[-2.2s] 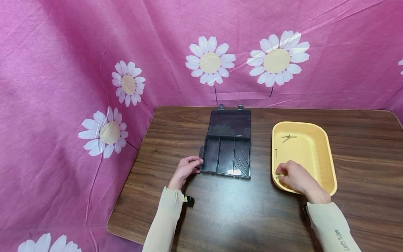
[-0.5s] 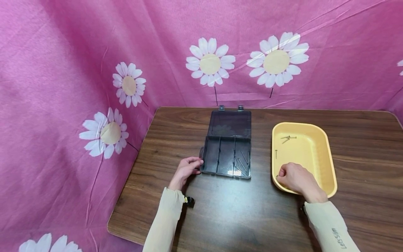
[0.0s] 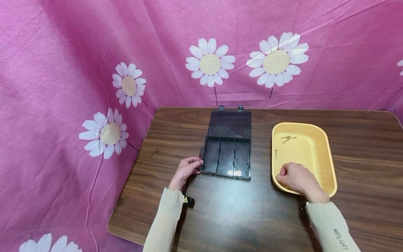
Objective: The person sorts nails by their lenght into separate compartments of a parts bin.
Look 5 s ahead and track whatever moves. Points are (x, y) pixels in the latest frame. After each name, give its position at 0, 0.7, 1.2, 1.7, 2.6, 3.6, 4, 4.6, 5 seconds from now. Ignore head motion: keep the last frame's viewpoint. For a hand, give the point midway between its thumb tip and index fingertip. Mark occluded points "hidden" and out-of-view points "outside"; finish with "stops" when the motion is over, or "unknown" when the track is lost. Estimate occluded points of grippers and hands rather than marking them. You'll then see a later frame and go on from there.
metal nail: (278, 175) (280, 171) (281, 165) (280, 162) (265, 159) (238, 162) (231, 164) (226, 165) (225, 166)
right hand: (288, 180) (288, 177) (288, 170) (287, 167) (271, 162) (242, 164) (235, 166) (232, 169) (231, 165)

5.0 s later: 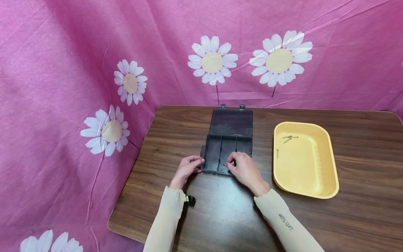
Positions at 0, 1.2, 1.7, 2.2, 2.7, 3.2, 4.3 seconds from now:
right hand: (233, 164) (260, 152) (293, 135) (296, 143) (294, 142) (299, 146) (296, 153)

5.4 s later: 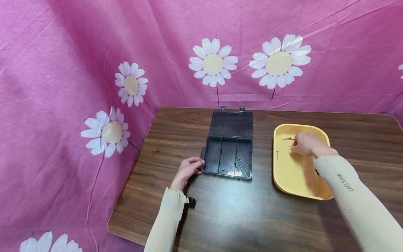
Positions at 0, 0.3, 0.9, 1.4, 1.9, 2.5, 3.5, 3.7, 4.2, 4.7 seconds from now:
metal nail: (292, 146) (292, 145) (289, 137) (285, 133) (279, 130) (264, 131) (241, 141) (238, 144) (233, 147) (230, 152)
right hand: (301, 151) (302, 148) (298, 139) (295, 134) (290, 130) (273, 132) (251, 143) (247, 146) (241, 150) (238, 154)

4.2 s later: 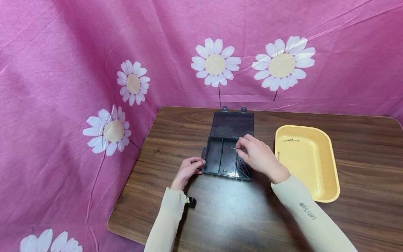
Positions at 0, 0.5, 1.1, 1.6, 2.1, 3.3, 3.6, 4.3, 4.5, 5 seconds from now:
metal nail: (235, 148) (232, 153) (231, 156) (230, 158) (229, 160) (229, 165) stops
right hand: (243, 151) (239, 156) (238, 159) (237, 162) (236, 162) (245, 154) (256, 147) (290, 135) (297, 138) (302, 142)

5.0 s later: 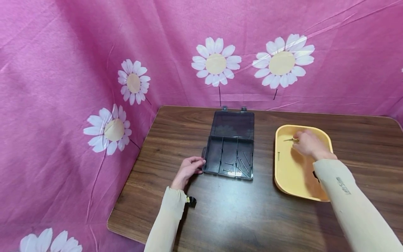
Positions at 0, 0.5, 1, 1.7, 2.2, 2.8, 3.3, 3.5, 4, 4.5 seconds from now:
metal nail: (295, 141) (294, 141) (291, 146) (290, 148) (291, 147) (292, 145) (295, 141) (296, 139) (296, 137) (295, 132)
right hand: (302, 141) (303, 143) (302, 150) (300, 154) (300, 154) (301, 152) (302, 142) (304, 142) (304, 138) (303, 131)

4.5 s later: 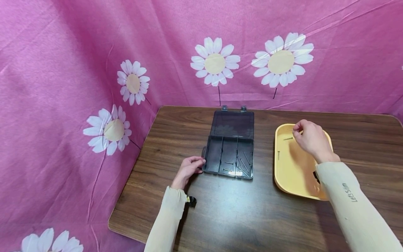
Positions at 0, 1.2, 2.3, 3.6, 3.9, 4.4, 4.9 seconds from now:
metal nail: (294, 131) (285, 121) (269, 121) (244, 132) (240, 135) (235, 142) (231, 146)
right hand: (302, 130) (295, 121) (279, 123) (252, 133) (247, 137) (241, 143) (238, 148)

